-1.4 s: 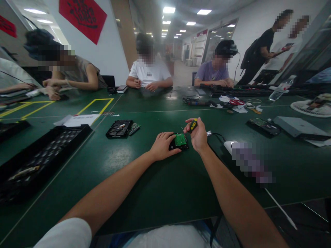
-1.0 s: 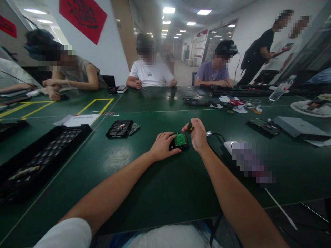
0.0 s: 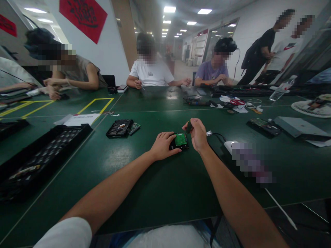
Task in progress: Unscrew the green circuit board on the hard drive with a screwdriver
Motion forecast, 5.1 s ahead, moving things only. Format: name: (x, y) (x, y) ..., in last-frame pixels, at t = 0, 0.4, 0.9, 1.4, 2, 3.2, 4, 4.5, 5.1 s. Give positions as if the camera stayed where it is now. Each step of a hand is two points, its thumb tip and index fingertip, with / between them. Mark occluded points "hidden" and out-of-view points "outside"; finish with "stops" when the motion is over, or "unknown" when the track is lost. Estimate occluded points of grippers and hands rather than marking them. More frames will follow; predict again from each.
right hand: (192, 118)/(190, 122) (194, 117)/(188, 122) (196, 117)/(188, 121) (197, 116)/(188, 121) (200, 116)/(189, 120) (196, 117)/(187, 122) stops

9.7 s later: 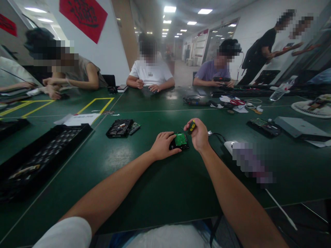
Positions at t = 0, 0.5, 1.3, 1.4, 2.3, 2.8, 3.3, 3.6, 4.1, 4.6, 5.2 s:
right hand: (196, 117)/(190, 123) (199, 116)/(191, 124) (193, 118)/(188, 122) (192, 118)/(188, 123) (192, 118)/(191, 123) (193, 118)/(188, 122) (191, 118)/(190, 122) (197, 116)/(187, 122) (194, 117)/(188, 121) (189, 119)/(189, 122) (191, 118)/(190, 123)

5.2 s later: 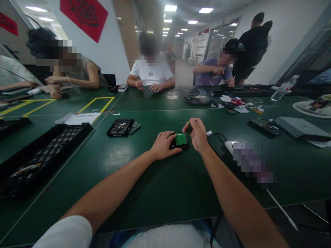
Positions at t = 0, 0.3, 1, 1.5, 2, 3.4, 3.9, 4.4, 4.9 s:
right hand: (191, 118)/(191, 122) (192, 118)/(191, 122) (192, 118)/(191, 122) (192, 118)/(191, 122) (199, 116)/(187, 119) (198, 116)/(188, 119) (192, 118)/(187, 119) (201, 115)/(189, 120) (194, 117)/(189, 122)

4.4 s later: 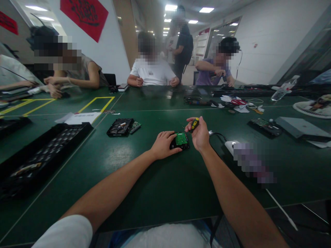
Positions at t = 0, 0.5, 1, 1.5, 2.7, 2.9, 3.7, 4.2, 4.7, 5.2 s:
right hand: (201, 115)/(189, 120) (194, 117)/(189, 122) (199, 116)/(188, 119) (194, 117)/(190, 121) (194, 117)/(189, 122) (196, 116)/(189, 121) (194, 117)/(189, 123) (197, 116)/(187, 121) (194, 117)/(188, 123) (198, 116)/(187, 121)

